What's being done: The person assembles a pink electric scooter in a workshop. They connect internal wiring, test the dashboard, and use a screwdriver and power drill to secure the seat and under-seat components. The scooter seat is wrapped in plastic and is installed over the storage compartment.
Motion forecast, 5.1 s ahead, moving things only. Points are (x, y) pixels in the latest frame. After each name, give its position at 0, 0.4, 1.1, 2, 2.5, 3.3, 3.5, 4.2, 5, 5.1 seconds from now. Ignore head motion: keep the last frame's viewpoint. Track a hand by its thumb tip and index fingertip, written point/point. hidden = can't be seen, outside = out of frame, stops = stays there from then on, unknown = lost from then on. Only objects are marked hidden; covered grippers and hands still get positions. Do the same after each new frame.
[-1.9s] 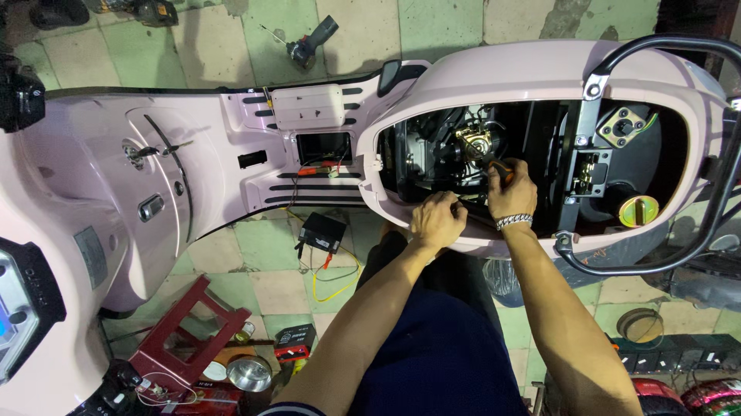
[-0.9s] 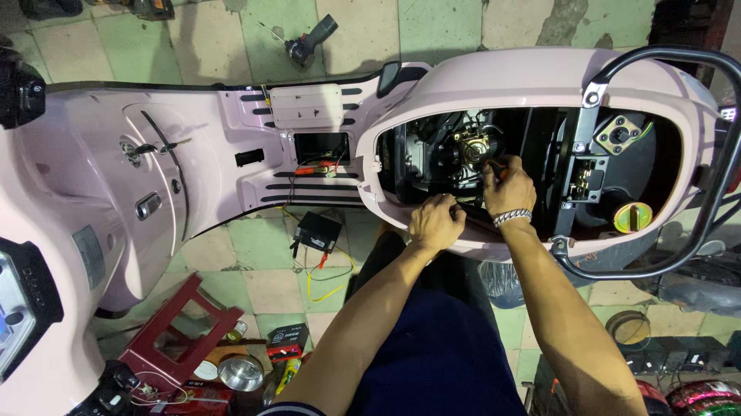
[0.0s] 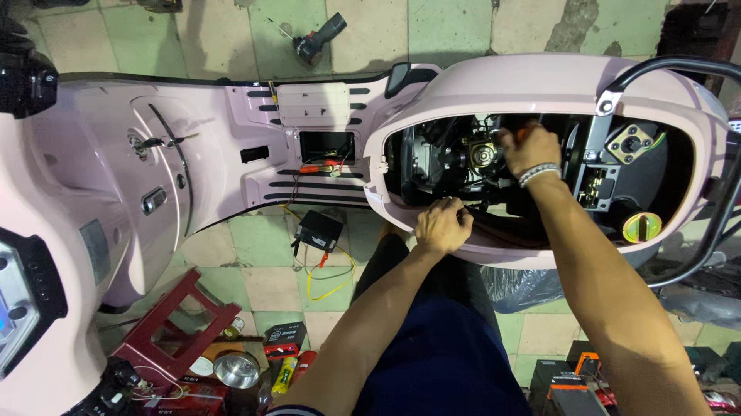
orange and black screwdriver: (521, 135) (500, 139) hidden hidden hidden (504, 149) (522, 208) (542, 383) (544, 335) (534, 323)
left hand: (465, 214)/(459, 210) (465, 213)/(459, 209) (463, 214)/(457, 207) (464, 213)/(459, 207) (465, 214)/(459, 209) (465, 214)/(458, 207) (465, 214)/(459, 209) (490, 298)/(468, 304) (533, 321)/(532, 319) (539, 315)/(537, 314)
right hand: (499, 134)/(522, 138) (488, 143)/(506, 140) (493, 150)/(488, 131) (495, 154)/(491, 131) (495, 152)/(491, 132) (493, 155)/(500, 145) (527, 225)/(541, 205) (559, 373)/(546, 367) (538, 336)/(539, 336) (533, 323)/(533, 324)

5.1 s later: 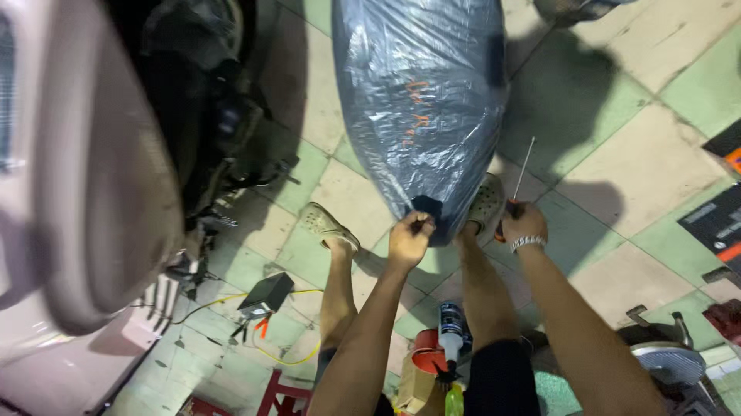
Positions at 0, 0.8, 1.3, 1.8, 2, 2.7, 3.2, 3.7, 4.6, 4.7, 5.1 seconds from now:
orange and black screwdriver: (513, 208) (513, 173) (519, 148) (533, 181) (521, 184) outside outside outside outside outside outside
plastic-wrapped scooter seat: (421, 92) (435, 107) (433, 111) (44, 357) stops
left hand: (431, 222)/(432, 220) (392, 168)/(387, 169) (376, 145)/(349, 137) (462, 191)/(460, 185) (444, 212)/(444, 205) outside outside outside outside outside outside
right hand: (508, 210)/(517, 209) (506, 130)/(511, 133) (508, 141)/(526, 133) (516, 189)/(521, 188) (507, 197)/(510, 208) outside outside outside outside outside outside

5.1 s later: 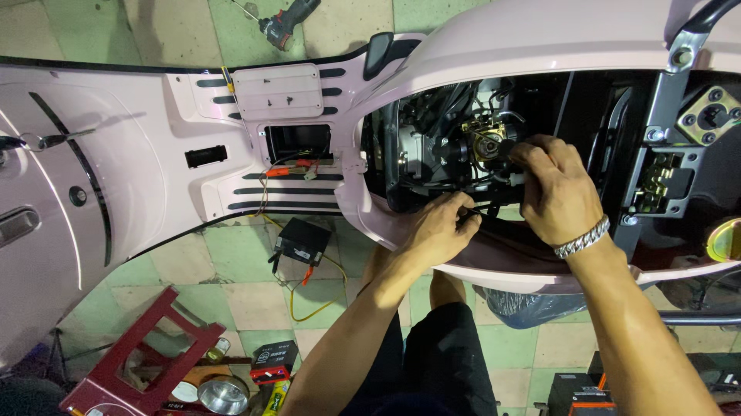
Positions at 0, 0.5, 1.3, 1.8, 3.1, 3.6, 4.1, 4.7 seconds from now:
orange and black screwdriver: (519, 159) (520, 139) (512, 135) (512, 135) (561, 282) (627, 401) (561, 354) (510, 311)
left hand: (481, 219)/(470, 205) (480, 218)/(470, 205) (481, 220)/(472, 207) (482, 220)/(471, 207) (487, 218)/(483, 210) (558, 309)/(569, 310) (565, 316)/(565, 314) (562, 298)/(560, 294)
right hand: (534, 179)/(517, 148) (500, 142)/(529, 132) (499, 143)/(518, 127) (501, 144)/(519, 126) (549, 290)/(583, 281) (614, 388)/(604, 371) (540, 342)/(546, 343) (501, 304)/(504, 308)

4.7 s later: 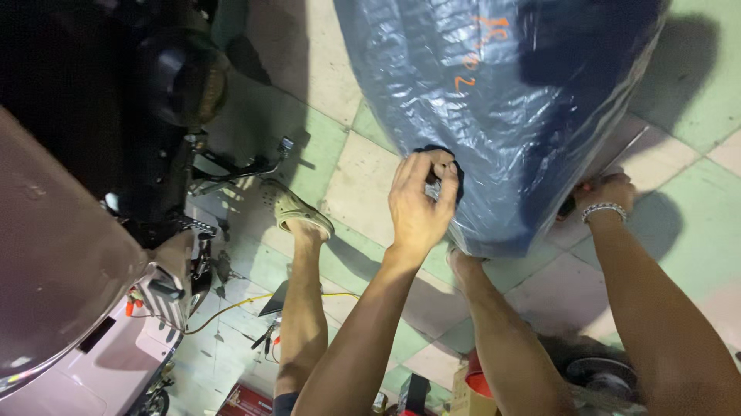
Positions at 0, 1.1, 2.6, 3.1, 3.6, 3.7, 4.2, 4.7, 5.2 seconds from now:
orange and black screwdriver: (585, 191) hidden (477, 269) stops
plastic-wrapped scooter seat: (498, 92) outside outside outside outside outside outside outside outside
left hand: (451, 166)/(447, 160) outside outside outside outside outside outside outside/(30, 354) outside/(5, 290)
right hand: (582, 182)/(603, 181) outside outside outside outside outside outside outside outside

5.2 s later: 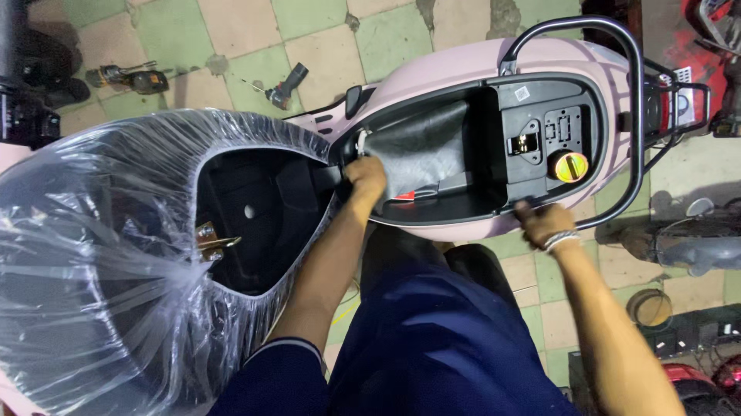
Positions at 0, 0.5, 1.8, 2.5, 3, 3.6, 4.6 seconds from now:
black rubber liner mat: (417, 150) (439, 163) (440, 167) (428, 164) (435, 161) (421, 146) (421, 146)
handful of small metal bolts: hidden hidden hidden hidden (411, 125) (638, 176) (485, 358)
left hand: (381, 172)/(370, 165) (439, 187)/(439, 200) (383, 149)/(386, 142) (384, 141)/(378, 150) (413, 124)/(407, 137) (651, 151)/(640, 172) (469, 347)/(490, 350)
right hand: (518, 202)/(524, 229) (459, 208)/(453, 188) (469, 214)/(476, 211) (451, 214)/(455, 212) (441, 211)/(450, 204) (667, 212)/(664, 204) (537, 353)/(524, 343)

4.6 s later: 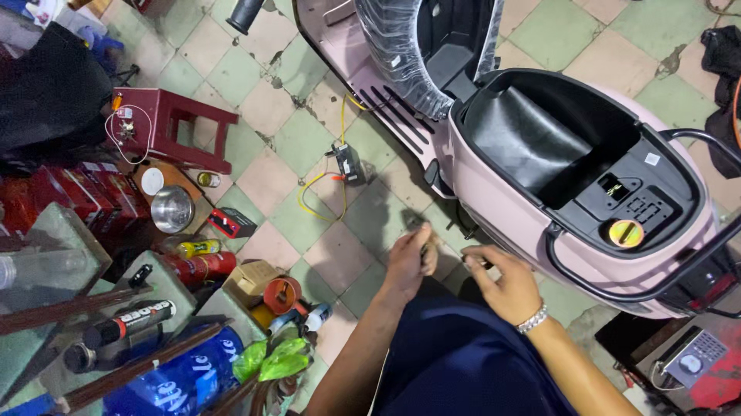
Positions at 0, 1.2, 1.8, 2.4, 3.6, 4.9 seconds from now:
black cordless drill with long bit: (468, 61) (468, 61) (468, 61) (468, 61) (482, 56) outside
handful of small metal bolts: (424, 245) outside outside outside hidden outside
left hand: (425, 225)/(433, 244) outside outside outside (494, 57)/(501, 71) outside
right hand: (470, 262)/(467, 252) outside outside outside outside/(562, 3) outside

